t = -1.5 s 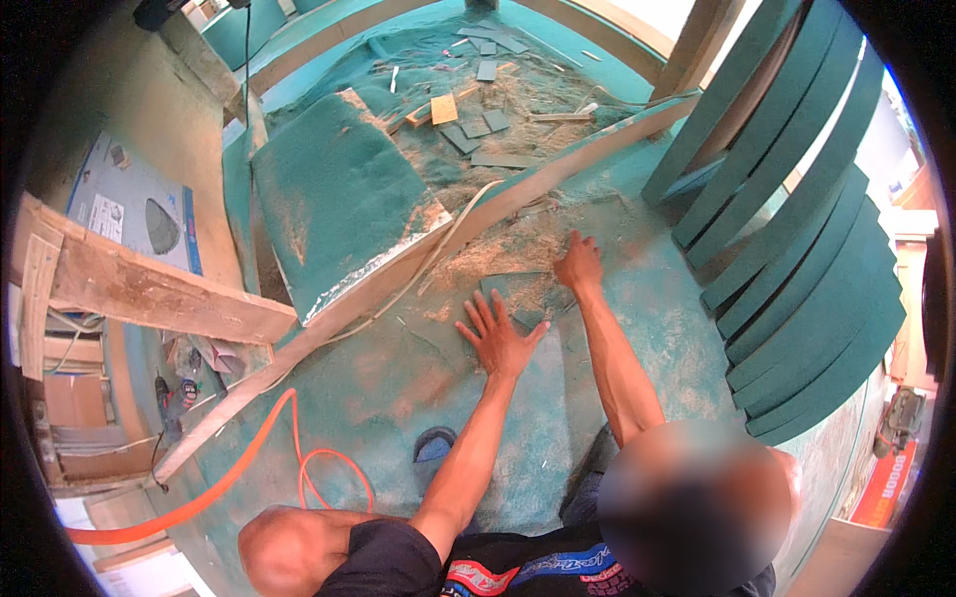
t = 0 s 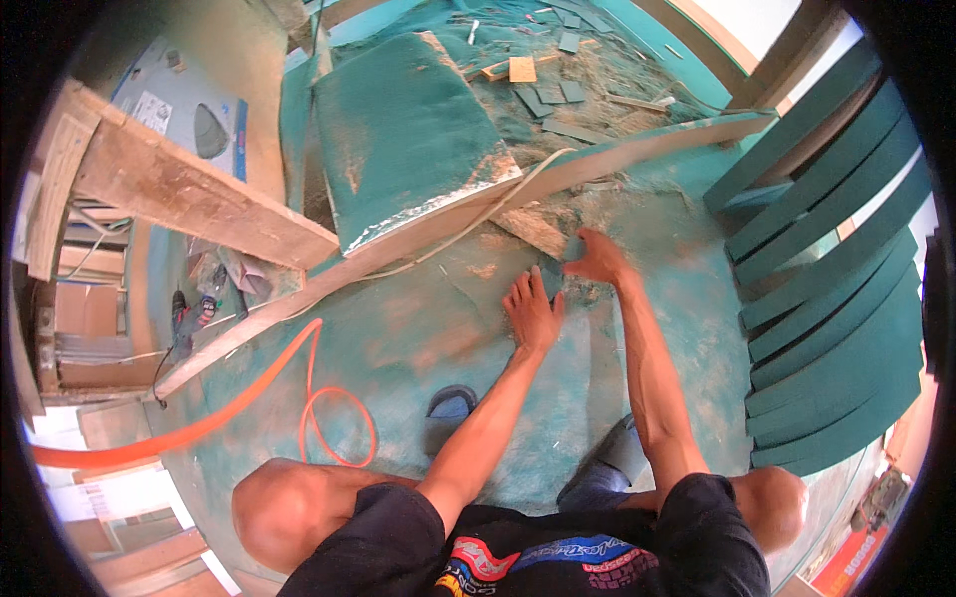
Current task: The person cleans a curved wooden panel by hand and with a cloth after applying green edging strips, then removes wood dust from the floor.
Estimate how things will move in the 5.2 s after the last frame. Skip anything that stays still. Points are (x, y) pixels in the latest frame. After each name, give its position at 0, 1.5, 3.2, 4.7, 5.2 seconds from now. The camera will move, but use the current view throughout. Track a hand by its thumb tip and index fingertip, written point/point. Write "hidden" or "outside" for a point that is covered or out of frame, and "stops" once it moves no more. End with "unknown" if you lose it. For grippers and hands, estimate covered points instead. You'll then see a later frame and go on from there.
bunch of offcuts and sawdust: (550, 257) (547, 273) (538, 156) hidden hidden
left hand: (561, 297)/(534, 268) (546, 275)/(520, 252) (548, 147)/(542, 149) outside outside
right hand: (571, 269)/(581, 236) (547, 353)/(557, 289) (572, 223)/(582, 244) outside/(802, 592) unknown

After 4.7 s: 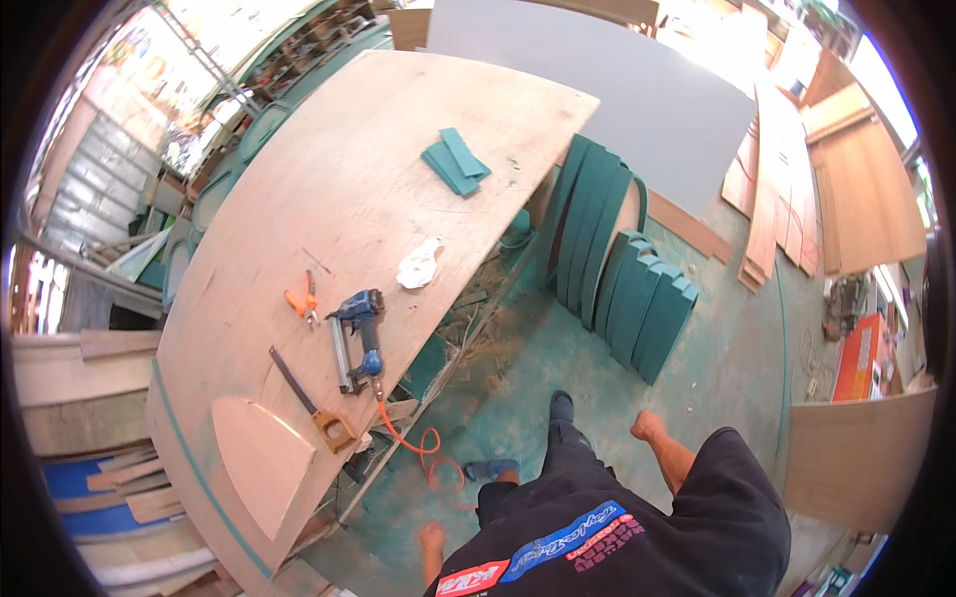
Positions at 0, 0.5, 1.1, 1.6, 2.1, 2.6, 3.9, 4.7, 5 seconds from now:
left hand: (440, 520)/(443, 523) (463, 551)/(463, 554) (343, 540)/(354, 539) (286, 508)/(301, 513) (292, 507)/(306, 512) (269, 505)/(264, 504) (272, 482)/(254, 481) (262, 483)/(251, 481) (251, 518)/(247, 528)
right hand: (636, 426)/(640, 421) (487, 395)/(509, 401) (344, 455)/(330, 429) (331, 443)/(324, 423) (341, 441)/(328, 413) (320, 449)/(339, 427) (326, 519)/(342, 518) (337, 518)/(356, 523) (394, 496)/(409, 494)

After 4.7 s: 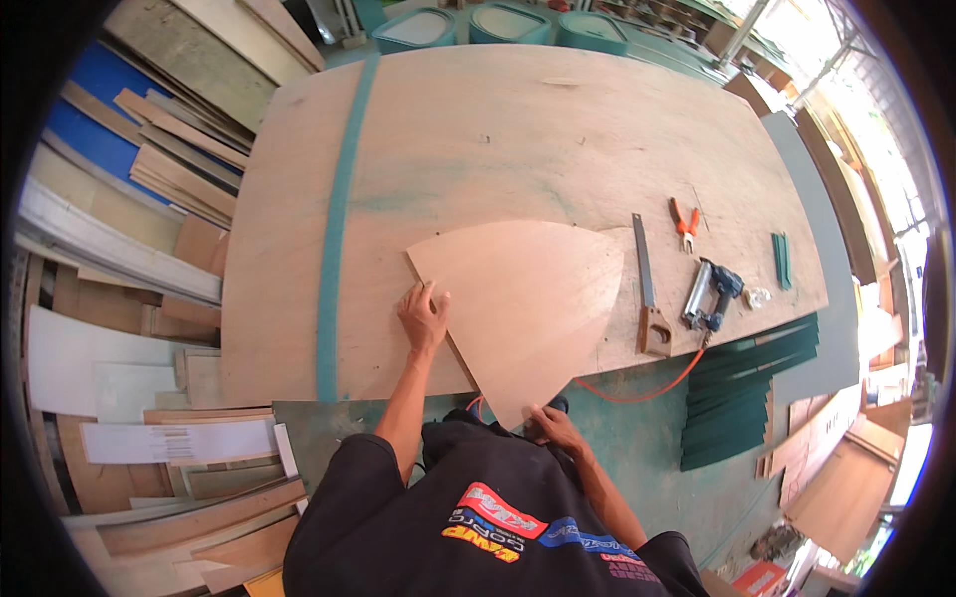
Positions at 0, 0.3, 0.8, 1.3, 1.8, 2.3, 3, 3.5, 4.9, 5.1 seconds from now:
long green edging strip: (336, 221) (336, 208) (361, 269) (478, 321) (537, 315) (534, 278) (525, 293) (611, 320) (583, 399) (594, 399)
hand saw with wooden handle: (647, 288) (647, 288) (647, 288) (645, 288) (719, 286) (764, 256) (748, 226) stops
left hand: (446, 298)/(421, 281) (342, 313)/(316, 319) (387, 373)/(369, 375) (487, 465)/(462, 456) (507, 447)/(484, 433) (506, 430)/(477, 418) (531, 320)/(509, 313) (593, 431)/(574, 424) (479, 412)/(476, 405) (463, 422)/(465, 414)
right hand: (534, 406)/(528, 420) (580, 417)/(583, 421) (579, 416)/(581, 427) (628, 337)/(643, 327) (720, 329)/(708, 334) (761, 283)/(762, 285) (743, 253)/(746, 250) (672, 273)/(663, 264) (637, 286)/(639, 294) (653, 293)/(656, 297)

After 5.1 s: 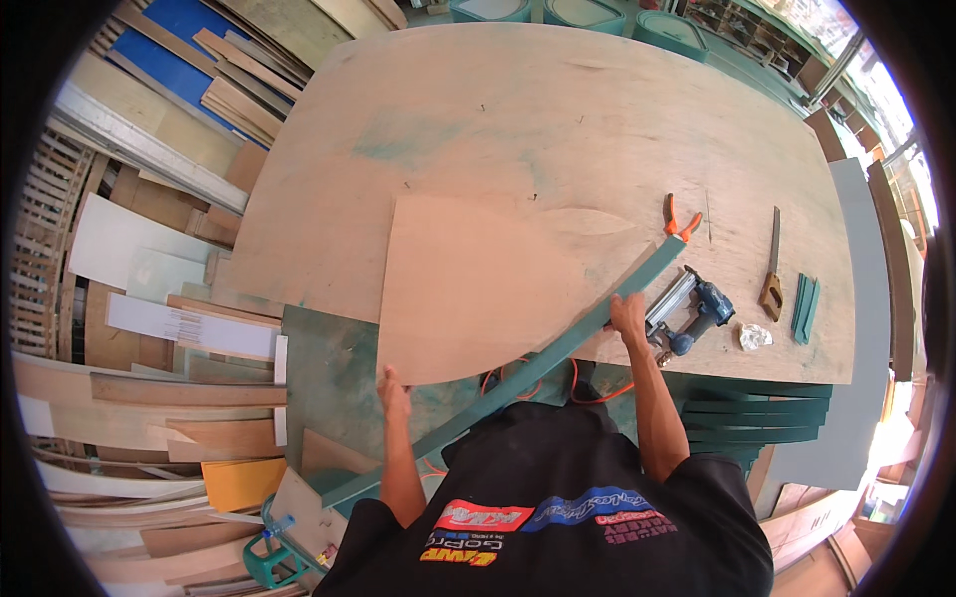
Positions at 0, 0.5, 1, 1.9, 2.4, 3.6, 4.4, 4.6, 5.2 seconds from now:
curved triangular plywood panel: (471, 284) (462, 268) (459, 243) (461, 232) (461, 236) (461, 236) (455, 246) (447, 249) (461, 245)
long green edging strip: (515, 384) (539, 364) (526, 366) (511, 379) (506, 377) (321, 217) stops
crumpled white cloth-like bag: (754, 336) (754, 336) (754, 336) (754, 336) (754, 336) (754, 336) (750, 330) (751, 323) (627, 274)
left hand: (387, 362)/(397, 358) (372, 322)/(366, 334) (474, 332)/(470, 289) (462, 321)/(460, 279) (464, 341)/(449, 310) (313, 273)/(302, 281) (370, 277)/(346, 270) (361, 279)/(336, 274) (375, 274)/(349, 268)
right hand: (614, 294)/(621, 300) (604, 284)/(621, 287) (609, 293)/(616, 301) (609, 299)/(625, 297) (612, 296)/(617, 299) (602, 403)/(599, 405) (750, 328)/(751, 348) (739, 312)/(751, 349) (607, 297)/(620, 287)

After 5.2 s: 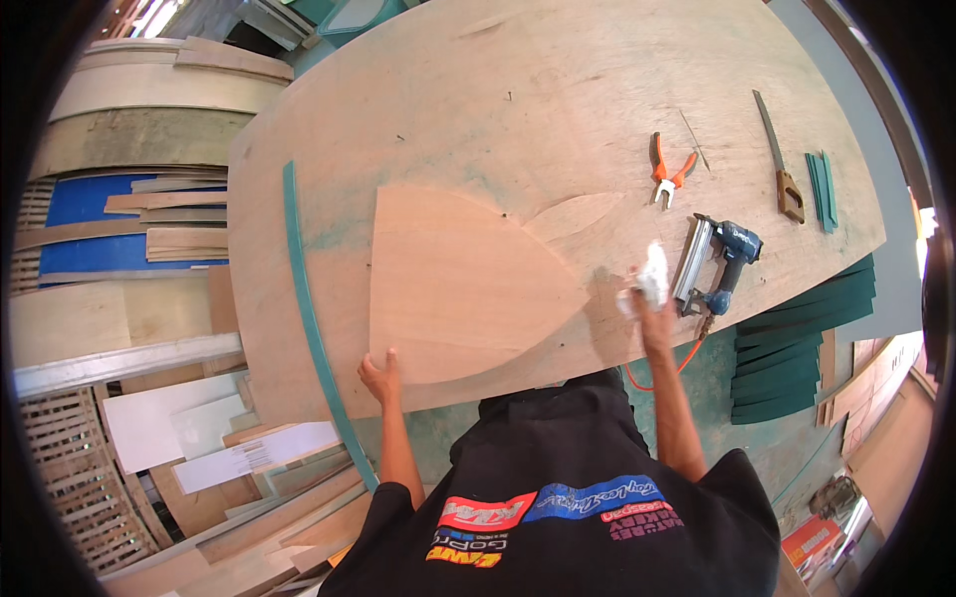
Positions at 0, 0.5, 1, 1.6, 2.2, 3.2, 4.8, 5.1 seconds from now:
curved triangular plywood panel: (460, 284) (476, 310) (441, 327) (442, 337) (484, 211) (509, 246) (500, 267) (504, 247)
crumpled white cloth-like bag: (648, 279) (609, 316) (578, 463) (551, 468) (565, 495) (494, 547) (389, 463) (445, 454)
left hand: (392, 350)/(366, 354) (396, 356)/(394, 367) (344, 358)/(362, 358) (275, 364)/(316, 337) (314, 193)/(349, 182) (321, 213)/(360, 220) (306, 235)/(361, 229) (318, 183)/(365, 201)
right hand: (632, 289)/(641, 268) (607, 317)/(614, 298) (604, 446)/(611, 417) (560, 443)/(576, 418) (596, 466)/(597, 445) (544, 480)/(567, 443) (372, 364)/(396, 324) (442, 363)/(456, 328)

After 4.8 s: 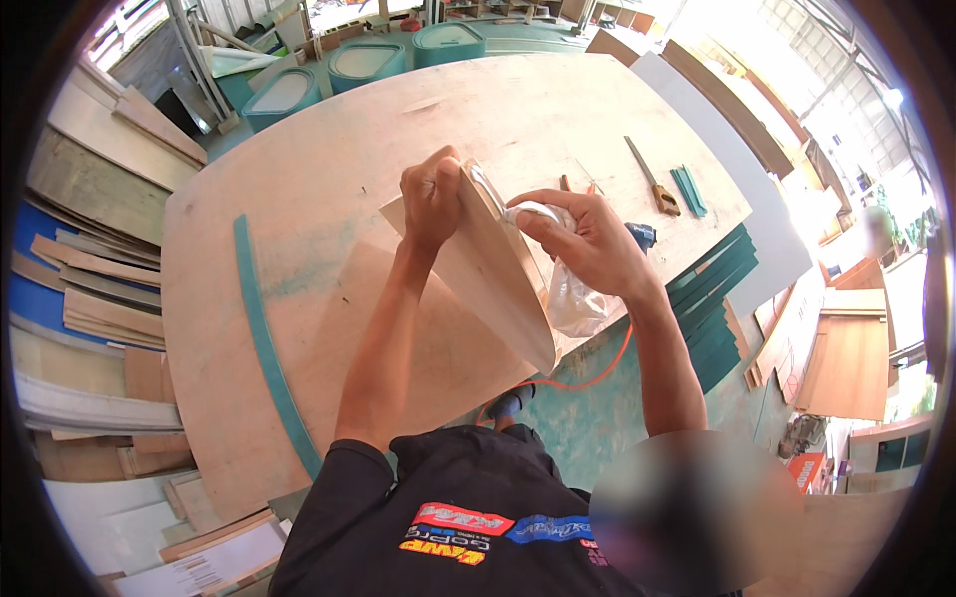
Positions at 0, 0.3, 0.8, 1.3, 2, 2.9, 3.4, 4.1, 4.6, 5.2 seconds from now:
curved triangular plywood panel: (485, 269) (488, 255) (468, 236) (456, 236) (446, 241) (452, 240) (452, 239) (446, 240) (431, 241) (427, 253)
crumpled white cloth-like bag: (565, 269) (570, 295) (560, 331) (556, 357) (553, 395) (546, 375) (545, 402) (545, 392) (559, 395) (564, 262)
left hand: (447, 154)/(444, 185) (438, 136)/(441, 170) (389, 112)/(418, 133) (371, 93)/(402, 106) (356, 85)/(386, 89) (371, 82)/(400, 92) (376, 78)/(402, 83) (349, 85)/(382, 101) (340, 87)/(372, 87) (338, 88)/(374, 120)
right hand: (523, 219)/(514, 215) (537, 250)/(529, 240) (543, 297)/(534, 286) (544, 333)/(539, 319) (546, 376)/(543, 362) (536, 352)/(531, 338) (541, 387)/(536, 375) (541, 369)/(535, 354) (555, 372)/(557, 364) (563, 306)/(563, 275)

